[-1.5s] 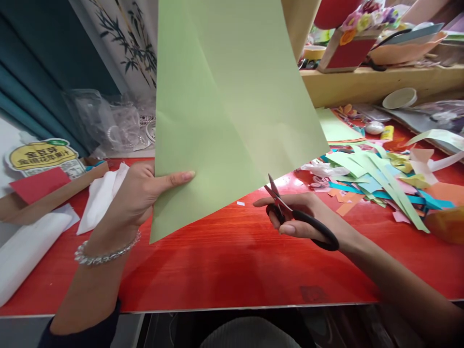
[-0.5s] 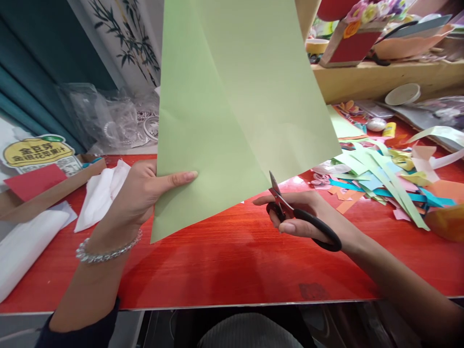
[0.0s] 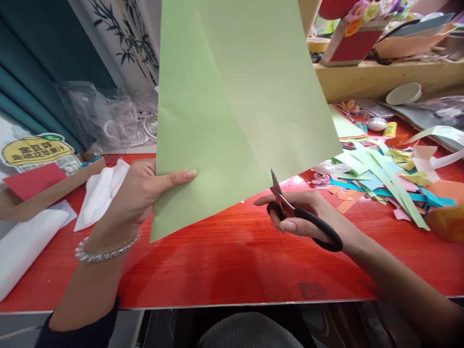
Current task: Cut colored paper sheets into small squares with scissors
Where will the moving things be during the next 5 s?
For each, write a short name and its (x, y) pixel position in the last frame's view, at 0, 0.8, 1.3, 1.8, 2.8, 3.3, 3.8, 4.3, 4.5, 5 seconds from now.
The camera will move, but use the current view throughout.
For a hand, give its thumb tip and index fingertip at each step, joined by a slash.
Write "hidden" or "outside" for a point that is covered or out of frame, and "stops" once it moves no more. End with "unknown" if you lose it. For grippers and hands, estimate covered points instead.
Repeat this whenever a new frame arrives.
light green paper sheet: (225, 116) (224, 118) (223, 119) (221, 120) (226, 130) (230, 134) (231, 138) (232, 141) stops
black-handled scissors: (292, 211) (291, 211) (286, 209) (283, 208) (282, 205) stops
left hand: (198, 171)/(193, 160) (199, 171)/(194, 161) (197, 171)/(193, 159) (197, 170)/(190, 156) (205, 177)/(201, 171) (208, 183)/(207, 178) (210, 183)/(209, 178) (210, 183)/(210, 178) (213, 183)/(211, 177) (215, 184)/(213, 179)

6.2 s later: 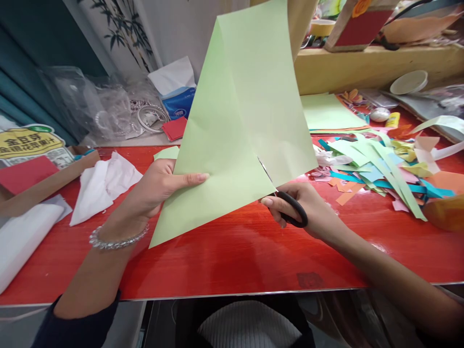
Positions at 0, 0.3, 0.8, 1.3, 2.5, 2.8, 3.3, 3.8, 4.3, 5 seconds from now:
light green paper sheet: (229, 133) (233, 141) (235, 146) (239, 151) (238, 155) (241, 157) (240, 160) (242, 165) (244, 172) (245, 176)
black-handled scissors: (280, 194) (282, 192) (281, 191) (283, 189) (281, 189) (282, 187) (281, 188) (283, 186) stops
left hand: (209, 177)/(210, 171) (215, 183)/(213, 177) (217, 188)/(216, 180) (219, 190)/(219, 184) (222, 191)/(221, 184) (223, 193)/(223, 186) (226, 195)/(225, 190) (228, 199)/(228, 193) (229, 202)/(230, 197) (226, 206)/(231, 198)
right hand: (258, 202)/(281, 219) (259, 201)/(280, 219) (261, 201)/(283, 219) (263, 197)/(282, 214) (262, 196)/(282, 214) (265, 193)/(288, 208) (265, 192)/(285, 208) (265, 191)/(289, 205) stops

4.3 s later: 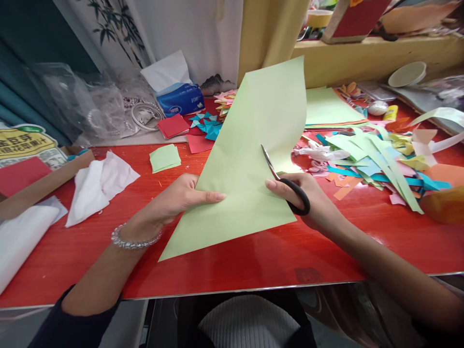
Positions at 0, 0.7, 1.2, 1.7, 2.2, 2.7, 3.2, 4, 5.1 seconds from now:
light green paper sheet: (241, 169) (242, 173) (244, 177) (239, 184) (226, 209) (227, 213) (228, 216) (234, 226) (237, 240)
black-handled scissors: (281, 181) (282, 181) (284, 180) (282, 184) (267, 201) (266, 201) (263, 200) stops
left hand: (225, 200)/(227, 195) (223, 204)/(228, 196) (227, 207)/(231, 197) (226, 209)/(234, 197) (231, 187)/(233, 185) (232, 189)/(234, 189) (232, 188)/(234, 189) (238, 197)/(239, 196) (240, 202)/(240, 203)
right hand: (262, 184)/(291, 199) (262, 186)/(289, 200) (265, 184)/(291, 199) (262, 189)/(286, 202) (250, 214)/(266, 219) (249, 212)/(271, 218) (247, 210)/(263, 218) (245, 208)/(264, 217) (245, 209)/(270, 215)

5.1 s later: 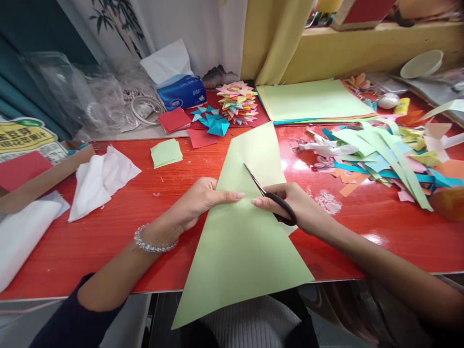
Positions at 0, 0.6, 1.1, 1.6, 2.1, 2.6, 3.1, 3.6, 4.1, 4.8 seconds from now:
light green paper sheet: (241, 237) (242, 247) (238, 250) (240, 258) (243, 265) (246, 271) (246, 275) (229, 253) (221, 237) (233, 229)
black-handled scissors: (267, 195) (266, 194) (262, 203) (262, 204) (262, 204) (260, 203) (260, 202) (265, 193) (280, 165) (296, 148)
light green rectangular paper offcut: hidden hidden hidden hidden hidden hidden hidden (293, 236) (307, 188) (310, 184)
left hand: (244, 197)/(243, 199) (249, 203)/(248, 205) (240, 181)/(242, 185) (245, 189)/(245, 195) (247, 192)/(245, 199) (249, 196)/(248, 203) (251, 198)/(250, 207) (237, 184)/(237, 192) (233, 212)/(239, 178) (229, 208)/(221, 181)
right hand: (249, 205)/(274, 212) (250, 204)/(276, 211) (245, 213)/(273, 217) (244, 212)/(270, 217) (245, 212)/(271, 217) (243, 212)/(271, 215) (245, 209)/(265, 216) (249, 195)/(259, 208) (271, 170)/(277, 156) (295, 155)/(299, 143)

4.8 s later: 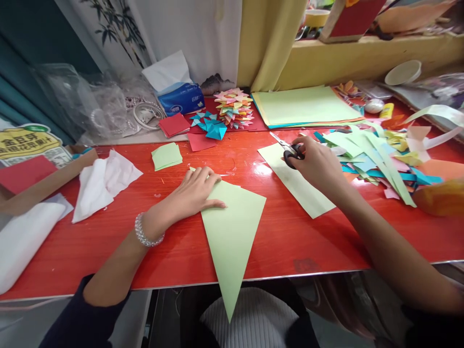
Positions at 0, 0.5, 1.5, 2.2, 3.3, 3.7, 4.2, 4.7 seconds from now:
light green paper sheet: (232, 227) (241, 226) (243, 163) (233, 193) (233, 178) (230, 182) (233, 184) (235, 186)
black-handled scissors: (289, 151) (290, 163) hidden (287, 167) stops
left hand: (228, 207)/(220, 182) (222, 189)/(219, 183) (208, 162)/(211, 164) (208, 171)/(208, 173) (193, 215)/(199, 200) (192, 194)/(185, 187) (196, 191)/(200, 181) (205, 198)/(203, 185)
right hand: (289, 157)/(293, 146) (294, 170)/(288, 156) (272, 166)/(268, 161) (276, 203)/(252, 214) (273, 181)/(274, 190) (267, 179)/(273, 185) (236, 227)/(224, 202) (236, 230)/(227, 202)

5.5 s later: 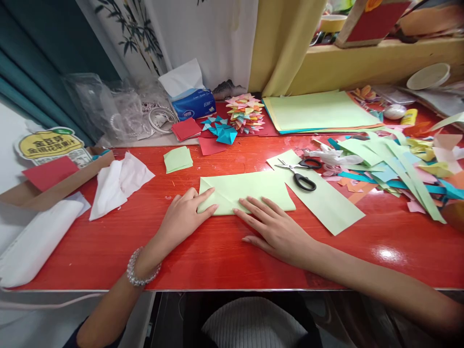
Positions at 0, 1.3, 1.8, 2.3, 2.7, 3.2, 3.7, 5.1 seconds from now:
light green paper sheet: (245, 192) (246, 192) (231, 194) (256, 194) (243, 206) (245, 208) (240, 234) (250, 243)
left hand: (216, 204)/(213, 188) (238, 213)/(243, 191) unknown
right hand: (245, 238)/(234, 211) (244, 241)/(240, 208) (248, 230)/(241, 221) (248, 229)/(235, 208) (258, 240)/(237, 225) (273, 182)/(277, 180) (268, 184)/(267, 189) (276, 182)/(271, 195)

